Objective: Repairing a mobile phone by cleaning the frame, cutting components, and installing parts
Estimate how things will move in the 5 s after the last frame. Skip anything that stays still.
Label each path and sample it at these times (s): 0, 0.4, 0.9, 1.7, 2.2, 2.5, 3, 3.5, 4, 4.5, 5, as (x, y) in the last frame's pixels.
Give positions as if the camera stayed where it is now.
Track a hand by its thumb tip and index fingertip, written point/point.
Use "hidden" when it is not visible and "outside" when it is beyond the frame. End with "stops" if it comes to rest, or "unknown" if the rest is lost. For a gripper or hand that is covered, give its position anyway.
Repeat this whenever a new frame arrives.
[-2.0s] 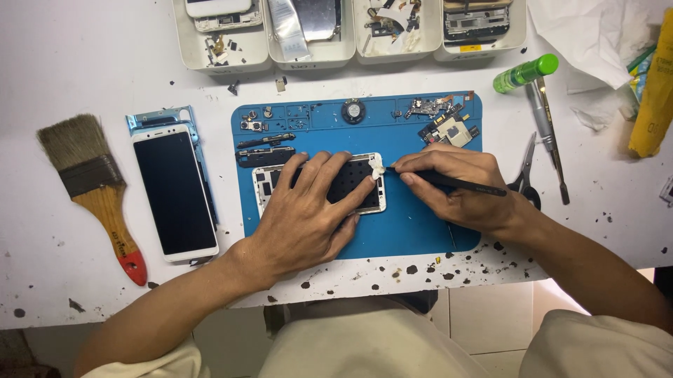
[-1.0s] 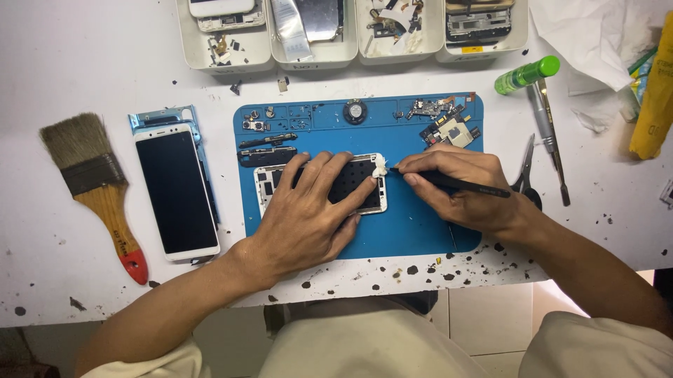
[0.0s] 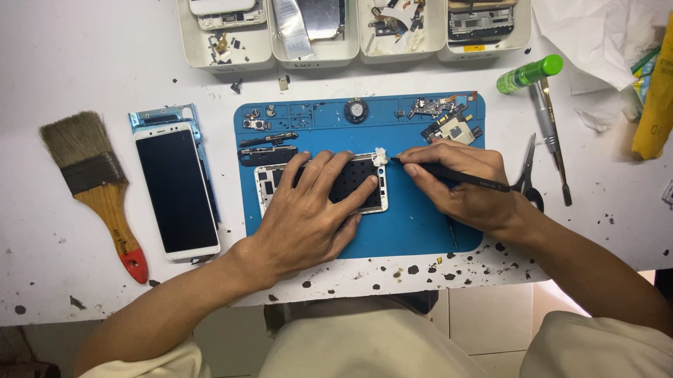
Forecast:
black tweezers: (449, 174) (450, 177) (447, 176) (441, 171) (449, 173) (459, 172) (480, 161) (426, 162) (426, 173) stops
small white tissue wad: (380, 158) (381, 164) (379, 160) (373, 158) (378, 159) (378, 171) (379, 172) (379, 174) (381, 191) (413, 173) (380, 161)
left hand: (358, 214)/(372, 181) (358, 214)/(373, 181) (358, 214)/(373, 181) (357, 215)/(372, 181) (358, 217)/(371, 181) (357, 215)/(372, 181) (361, 219)/(360, 180) (371, 223)/(378, 183) (376, 241)/(380, 200) (345, 226)/(346, 182) (341, 221)/(333, 174)
right hand: (406, 169)/(404, 160) (407, 174)/(405, 166) (405, 172)/(401, 163) (402, 166)/(397, 157) (406, 168)/(403, 161) (411, 173)/(405, 163) (436, 180)/(433, 168) (420, 200)/(421, 143) (406, 218)/(405, 174) (417, 180)/(415, 165) (381, 169)/(377, 153)

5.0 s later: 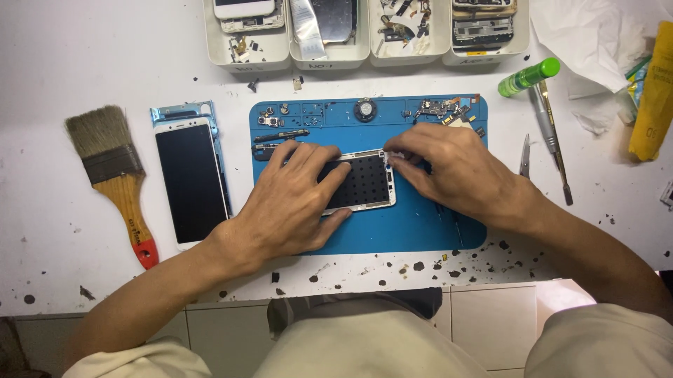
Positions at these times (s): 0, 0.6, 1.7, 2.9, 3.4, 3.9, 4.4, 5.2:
right hand: (390, 162)/(386, 148) (389, 159)/(388, 154) (399, 157)/(391, 166) (401, 157)/(399, 139) (392, 162)/(388, 149) (390, 156)/(390, 132) (390, 153)/(384, 128) (389, 154)/(387, 137)

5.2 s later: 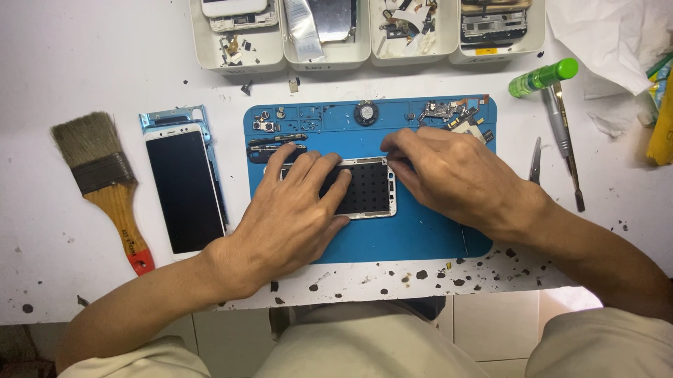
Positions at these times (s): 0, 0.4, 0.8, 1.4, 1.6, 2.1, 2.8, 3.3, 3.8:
right hand: (391, 162)/(388, 145) (390, 164)/(389, 146) (391, 161)/(390, 147) (392, 159)/(392, 151) (407, 155)/(391, 152) (411, 153)/(393, 154) (390, 170)/(387, 151) (389, 163)/(384, 138) (388, 163)/(388, 147)

